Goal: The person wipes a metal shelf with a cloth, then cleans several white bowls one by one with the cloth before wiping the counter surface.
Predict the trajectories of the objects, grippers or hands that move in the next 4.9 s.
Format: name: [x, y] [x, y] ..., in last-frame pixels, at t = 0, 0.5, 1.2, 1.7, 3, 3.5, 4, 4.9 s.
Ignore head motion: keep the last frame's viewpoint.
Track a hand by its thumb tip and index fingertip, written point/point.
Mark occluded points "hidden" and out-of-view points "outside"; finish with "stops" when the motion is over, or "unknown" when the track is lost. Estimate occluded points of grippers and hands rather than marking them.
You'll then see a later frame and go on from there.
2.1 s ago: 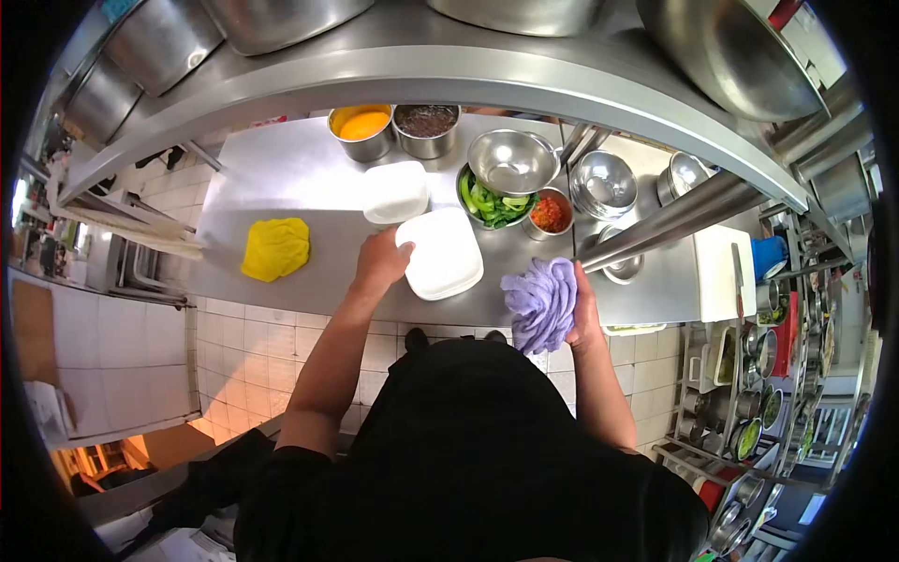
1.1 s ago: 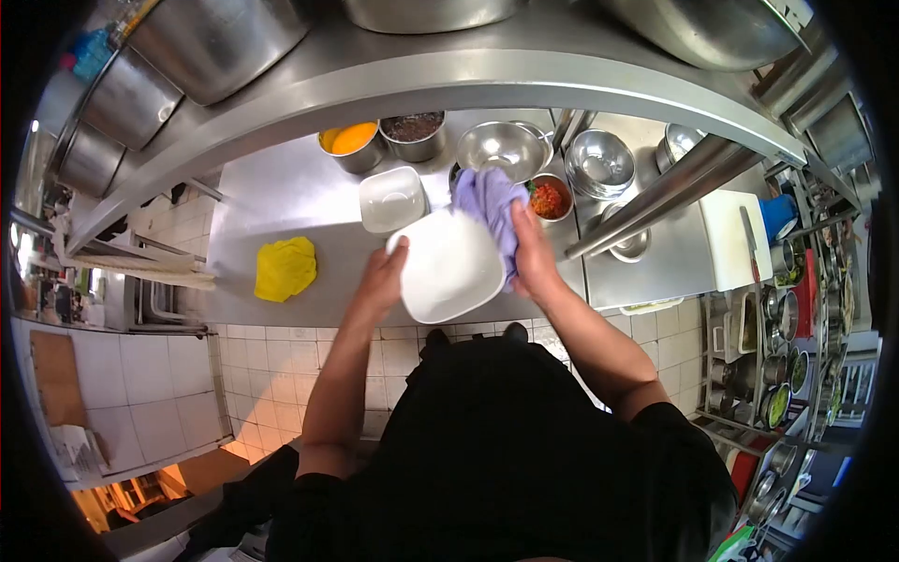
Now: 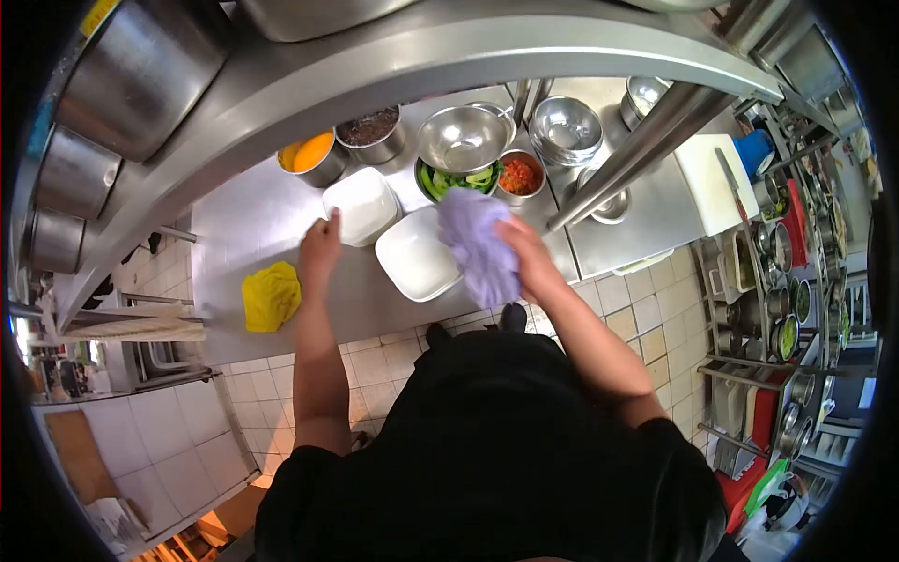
purple cloth: [478, 246] [454, 252] [437, 217] [520, 244] [471, 233] [483, 241] [475, 272] [452, 242]
white square bowl: [417, 254] [416, 250] [475, 284] [354, 209] [330, 213] [330, 213] [330, 213] hidden
white square bowl: hidden hidden hidden [426, 258] [418, 256] [416, 260] [377, 223] [355, 205]
left hand: [335, 206]/[333, 237] [390, 234]/[379, 243] [428, 257]/[432, 259] [325, 197]/[323, 210] [392, 234]/[380, 254] [383, 241]/[379, 261] [342, 220]/[347, 247] [375, 239]/[369, 258]
right hand: [499, 224]/[475, 215] [429, 297]/[428, 272] [484, 206]/[445, 215] [557, 201]/[513, 191] [418, 268]/[425, 249] [488, 209]/[469, 222] [500, 222]/[458, 226] [464, 224]/[446, 214]

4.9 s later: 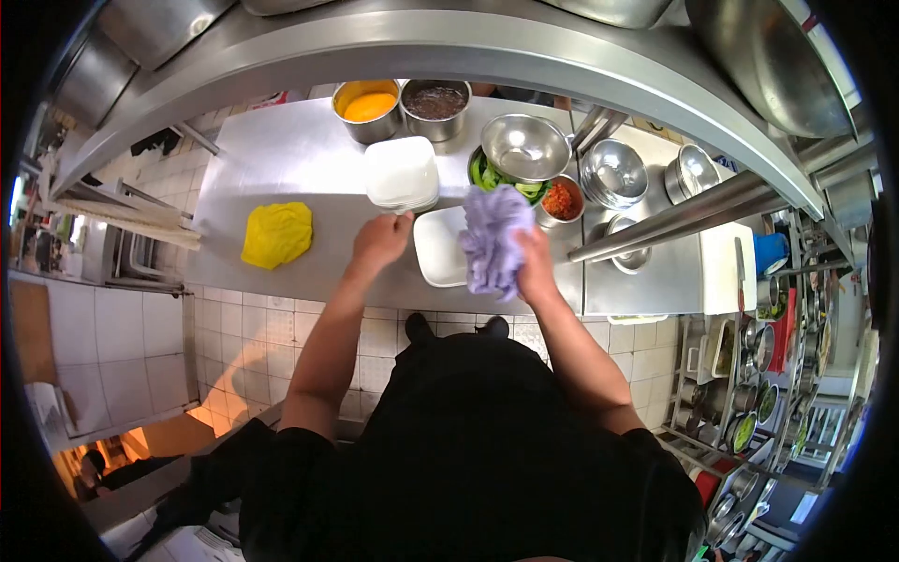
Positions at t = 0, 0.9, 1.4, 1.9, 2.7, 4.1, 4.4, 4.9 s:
purple cloth: [494, 240] [470, 249] [498, 201] [527, 269] [528, 263] [464, 243] [466, 249] [485, 234]
white square bowl: [445, 247] [447, 239] [492, 261] [394, 166] stops
left hand: [412, 212]/[397, 228] [421, 221]/[409, 232] [462, 233]/[449, 247] [351, 166]/[348, 185] [425, 215]/[408, 241] [295, 163]/[288, 166] [394, 211]/[381, 220] [429, 227]/[413, 235]
right hand: [515, 227]/[495, 211] [444, 267]/[443, 248] [533, 220]/[493, 212] [566, 245]/[531, 231] [556, 239]/[528, 231] [435, 283]/[438, 235] [437, 290]/[441, 260] [449, 257]/[459, 238]

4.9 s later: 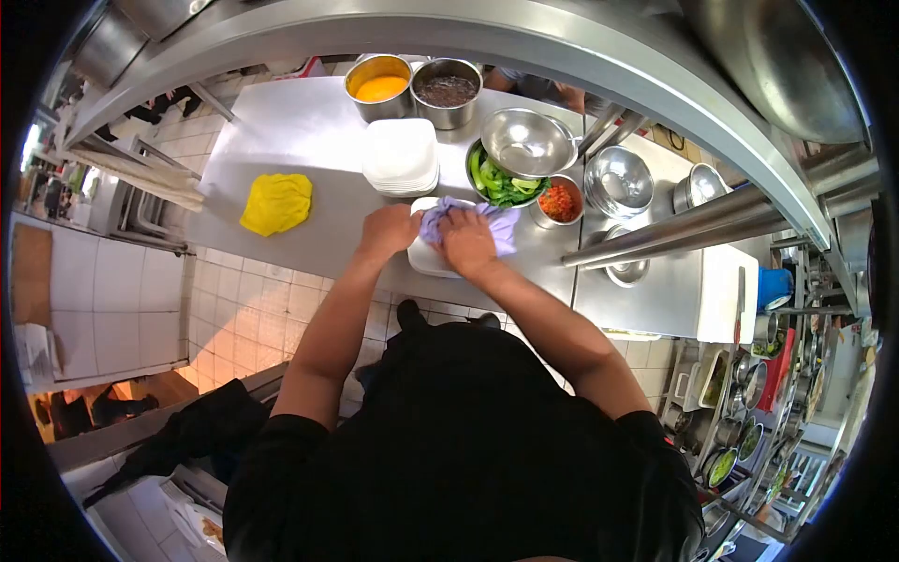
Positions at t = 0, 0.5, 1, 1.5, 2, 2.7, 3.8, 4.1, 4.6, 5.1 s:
purple cloth: [475, 225] [518, 228] [507, 267] [517, 285] [441, 226] [482, 273] [540, 256] [543, 281] [546, 283] [515, 257]
white square bowl: [438, 239] [446, 239] [405, 161] [400, 148] [400, 148] [400, 148] [400, 148] hidden hidden hidden
white square bowl: hidden hidden [443, 243] [443, 243] [439, 243] [442, 242] [432, 230] [395, 138] [403, 147] [403, 147]
left hand: [421, 211]/[405, 218] [420, 212]/[407, 227] [378, 145]/[365, 161] [378, 127]/[357, 147] [419, 212]/[407, 225] [427, 216]/[411, 221] [405, 206]/[390, 225] [370, 126]/[354, 141] [402, 151]/[389, 155] [471, 209]/[492, 190]
right hand: [435, 243]/[449, 225] [541, 212]/[513, 207] [555, 235]/[512, 219] [565, 256]/[528, 240] [433, 246]/[442, 213] [493, 260]/[484, 261] [598, 238]/[561, 210] [599, 258]/[567, 235] [602, 265]/[570, 236] [596, 317]/[571, 265]

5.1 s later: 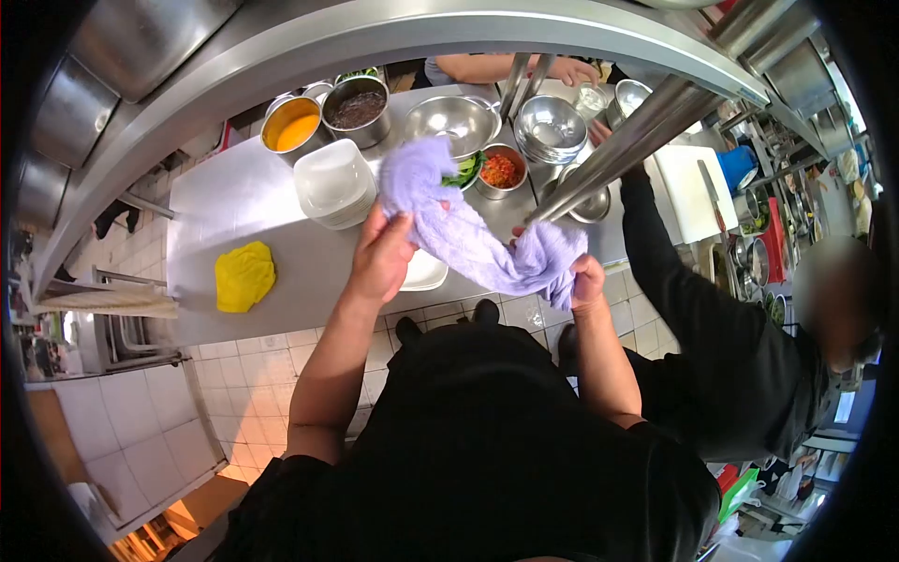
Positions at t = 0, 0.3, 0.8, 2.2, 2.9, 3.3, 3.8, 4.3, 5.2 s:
purple cloth: [475, 236] [519, 233] [540, 258] [557, 268] [568, 275] [566, 274] [543, 263] [483, 231] [533, 199]
white square bowl: [424, 271] [424, 271] [424, 271] [424, 271] [424, 271] [412, 252] [408, 252] [448, 260] [469, 237]
left hand: [414, 209]/[427, 184] [499, 215]/[533, 203] [521, 276]/[511, 288] [468, 211]/[475, 192] [576, 359]/[593, 336] [393, 233]/[367, 239] [375, 235]/[365, 238] [442, 231]/[445, 230] [439, 202]/[431, 201]
right hand: [575, 260]/[532, 223] [532, 284]/[525, 239] [556, 261]/[541, 244] [624, 273]/[625, 253] [542, 259]/[564, 226] [603, 233]/[566, 217] [579, 218]/[539, 208] [478, 258]/[478, 232] [529, 232]/[528, 203]

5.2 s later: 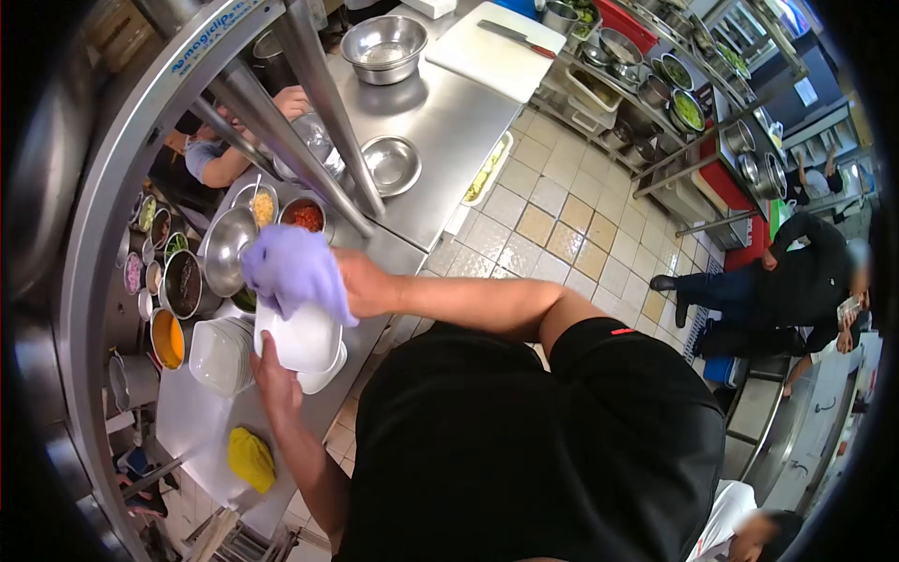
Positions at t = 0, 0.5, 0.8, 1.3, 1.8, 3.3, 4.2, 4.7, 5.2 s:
purple cloth: [295, 273] [335, 320] [356, 299] [352, 316] [339, 322] [281, 381] [334, 322] [339, 334] [307, 356]
white square bowl: [298, 333] [251, 351] [207, 383] [207, 366] [206, 368] [206, 368] hidden hidden hidden
white square bowl: [324, 374] [324, 374] [324, 374] [324, 374] [302, 359] [241, 375] [206, 370] [210, 360] [210, 360]
left hand: [261, 328]/[266, 320] [233, 362]/[253, 357] [185, 385]/[200, 392] [186, 356]/[200, 380] [288, 369]/[293, 385] [221, 390]/[232, 370] [185, 381]/[209, 397] [233, 397]/[250, 398] [278, 376]/[277, 377]
right hand: [315, 300]/[297, 277] [309, 264]/[289, 292] [332, 247]/[314, 270] [333, 259]/[318, 283] [312, 267]/[304, 296] [307, 396]/[278, 392] [314, 277]/[289, 300] [322, 297]/[299, 303] [279, 325]/[266, 353]

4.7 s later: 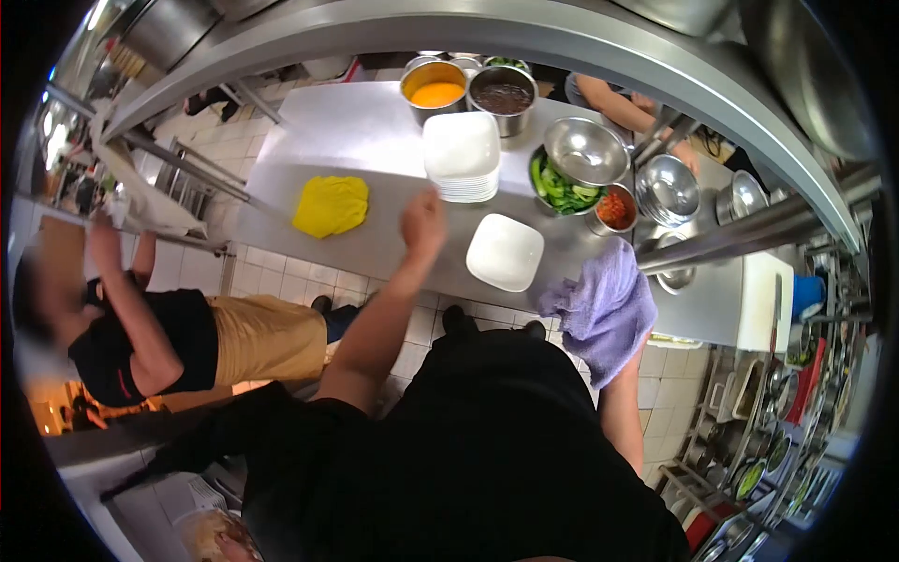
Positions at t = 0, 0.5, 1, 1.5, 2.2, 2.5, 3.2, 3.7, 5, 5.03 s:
purple cloth: [604, 306] [573, 282] [497, 258] [550, 323] [604, 300] [598, 287] [535, 250] [533, 313] [599, 280] [597, 280]
white square bowl: [504, 253] [494, 247] [513, 220] [552, 255] [458, 145] [458, 145] [458, 145] [458, 145] hidden hidden
white square bowl: hidden hidden hidden [487, 247] [487, 247] [504, 251] [511, 218] [540, 235] [458, 141] [458, 141]
left hand: [435, 185]/[434, 202] [473, 229]/[467, 226] [498, 239]/[492, 214] [523, 235]/[533, 256] [406, 148]/[404, 171] [486, 247]/[470, 246] [487, 222]/[484, 200] [506, 235]/[500, 208] [485, 257]/[478, 260] [487, 258]/[479, 263]
right hand: [639, 286]/[614, 258] [602, 249]/[555, 234] [505, 293]/[513, 268] [584, 253]/[560, 241] [651, 294]/[619, 259] [638, 276]/[608, 253] [517, 292]/[521, 277] [577, 243]/[541, 231] [638, 270]/[616, 254] [623, 271]/[604, 255]

